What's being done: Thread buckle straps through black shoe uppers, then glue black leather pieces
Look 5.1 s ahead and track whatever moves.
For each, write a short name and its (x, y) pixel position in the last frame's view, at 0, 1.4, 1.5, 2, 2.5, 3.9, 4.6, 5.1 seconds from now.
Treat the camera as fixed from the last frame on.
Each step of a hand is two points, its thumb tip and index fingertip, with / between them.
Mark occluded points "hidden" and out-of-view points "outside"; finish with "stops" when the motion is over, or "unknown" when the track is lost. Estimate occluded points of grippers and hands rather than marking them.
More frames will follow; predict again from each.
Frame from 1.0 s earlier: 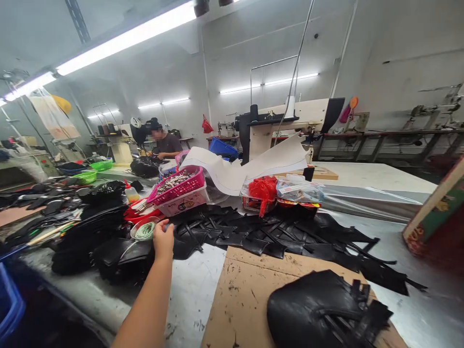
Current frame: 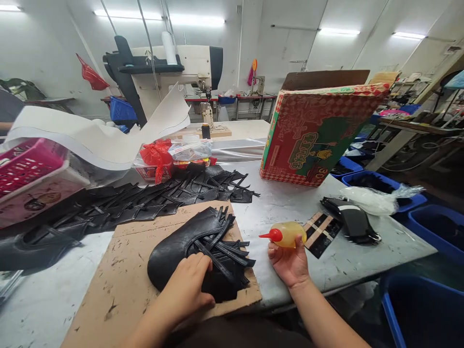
yellow glue bottle with red nozzle: (288, 235) (236, 219) (236, 218) (296, 237) (298, 256) (284, 256) (247, 193) (228, 199)
black leather shoe upper with straps: (192, 255) (191, 251) (191, 252) (189, 250) (194, 254) (194, 253) (202, 268) (200, 270)
left hand: (208, 294)/(210, 278) (198, 229)/(203, 229) (202, 228)/(204, 231) (204, 290)/(213, 279) (216, 259)/(217, 263) (216, 254)/(215, 257) (200, 232)/(193, 220) (199, 224)/(191, 221)
right hand: (299, 236)/(281, 228) (244, 216)/(232, 216) (245, 215)/(234, 215) (305, 247)/(295, 231) (287, 272)/(297, 243) (281, 271)/(282, 247) (251, 192)/(244, 189) (232, 196)/(226, 196)

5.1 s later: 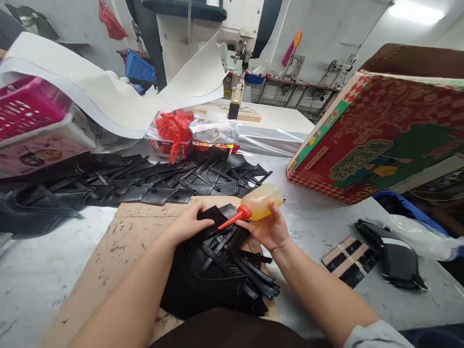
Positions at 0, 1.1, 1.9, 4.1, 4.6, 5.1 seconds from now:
yellow glue bottle with red nozzle: (260, 202) (256, 184) (270, 193) hidden hidden (344, 302)
black leather shoe upper with straps: (203, 266) (201, 267) (204, 265) (80, 289) stops
left hand: (215, 223)/(205, 216) (214, 217)/(217, 217) (214, 215)/(216, 215) (126, 267)/(134, 256) (120, 272)/(136, 263) (108, 268)/(118, 263)
right hand: (269, 201)/(255, 197) (254, 189)/(257, 175) (269, 198)/(271, 183) unknown

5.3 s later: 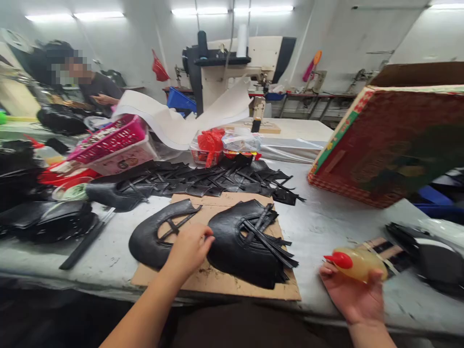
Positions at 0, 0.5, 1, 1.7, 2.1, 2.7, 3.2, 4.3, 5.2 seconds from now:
yellow glue bottle with red nozzle: (357, 264) (382, 266) (320, 236) (318, 238) (340, 231) (292, 214) (363, 229) (360, 269) (358, 277)
black leather shoe upper with straps: (243, 240) (243, 228) (241, 225) (241, 224) (241, 224) (240, 237) (242, 226) (244, 224) (245, 227)
left hand: (211, 237)/(213, 237) (261, 261)/(265, 247) (261, 255)/(265, 241) (260, 252)/(261, 249) (257, 232)/(261, 236) (252, 209)/(252, 208) (266, 257)/(264, 243) (274, 242)/(271, 246) (274, 243)/(272, 248)
right hand: (381, 268)/(348, 251) (421, 278)/(370, 253) (339, 239)/(314, 232) (336, 239)/(311, 231) (364, 232)/(332, 224) (303, 211)/(290, 209) (383, 236)/(355, 219) (348, 271)/(362, 264) (363, 285)/(352, 259)

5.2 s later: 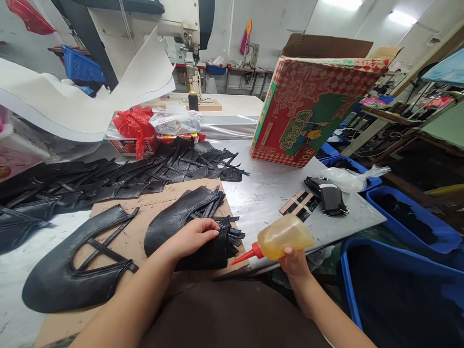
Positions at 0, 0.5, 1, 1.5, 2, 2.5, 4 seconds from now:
yellow glue bottle with red nozzle: (283, 238) (252, 179) (233, 166) (227, 167) (233, 170) (240, 173) (276, 222)
black leather shoe upper with straps: (185, 228) (192, 237) (191, 239) (192, 240) (192, 239) (192, 238) (192, 242)
left hand: (217, 233)/(218, 238) (199, 197)/(199, 194) (198, 204)/(195, 197) (197, 201)/(197, 198) (197, 200)/(198, 197) (197, 199)/(198, 196) (155, 250)/(156, 243)
right hand: (285, 244)/(279, 223) (264, 176)/(249, 176) (232, 169)/(232, 162) (224, 171)/(227, 162) (230, 173)/(232, 164) (236, 178)/(238, 164) (287, 221)/(265, 214)

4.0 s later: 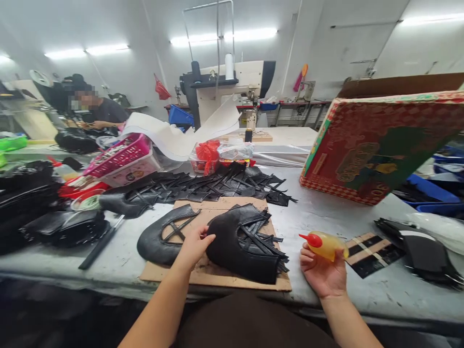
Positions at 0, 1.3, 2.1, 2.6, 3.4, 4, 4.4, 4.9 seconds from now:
yellow glue bottle with red nozzle: (326, 246) (330, 247) (345, 247) (332, 251) (330, 258) (295, 193) (288, 182) (279, 181)
black leather shoe upper with straps: (239, 242) (154, 232) stops
left hand: (215, 235)/(215, 231) (255, 267)/(257, 252) (266, 237)/(264, 243) (268, 236)/(263, 242) (268, 235)/(263, 241) (253, 207)/(247, 202) (251, 212)/(245, 204) (245, 203)/(245, 200)
right hand: (341, 248)/(314, 236) (348, 251)/(323, 238) (336, 252)/(344, 238) (316, 254)/(329, 242) (322, 266)/(325, 252) (306, 191)/(291, 190) (290, 184)/(284, 181) (277, 185)/(280, 176)

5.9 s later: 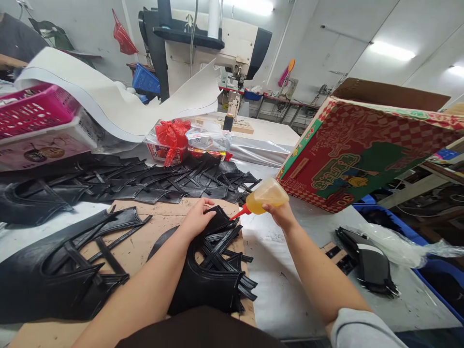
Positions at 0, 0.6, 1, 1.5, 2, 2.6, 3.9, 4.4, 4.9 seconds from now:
yellow glue bottle with red nozzle: (265, 196) (306, 233) (308, 274) (309, 292) (300, 292) (332, 300) (315, 314) (311, 322) (312, 254)
black leather shoe upper with straps: (198, 263) (199, 268) (190, 266) (90, 286) (57, 274) (29, 265) stops
black leather shoe upper with straps: hidden hidden hidden (200, 276) (200, 276) (192, 254) (192, 256) (192, 257) (201, 260)
left hand: (216, 213)/(214, 206) (207, 208)/(209, 198) (172, 270)/(164, 236) (18, 279)/(40, 246) unknown
right hand: (261, 205)/(266, 186) (322, 234)/(296, 225) (329, 282)/(297, 261) (324, 301)/(302, 268) (313, 300)/(301, 273) (354, 317)/(319, 280) (310, 327)/(300, 299) (311, 340)/(300, 304) (321, 262)/(306, 245)

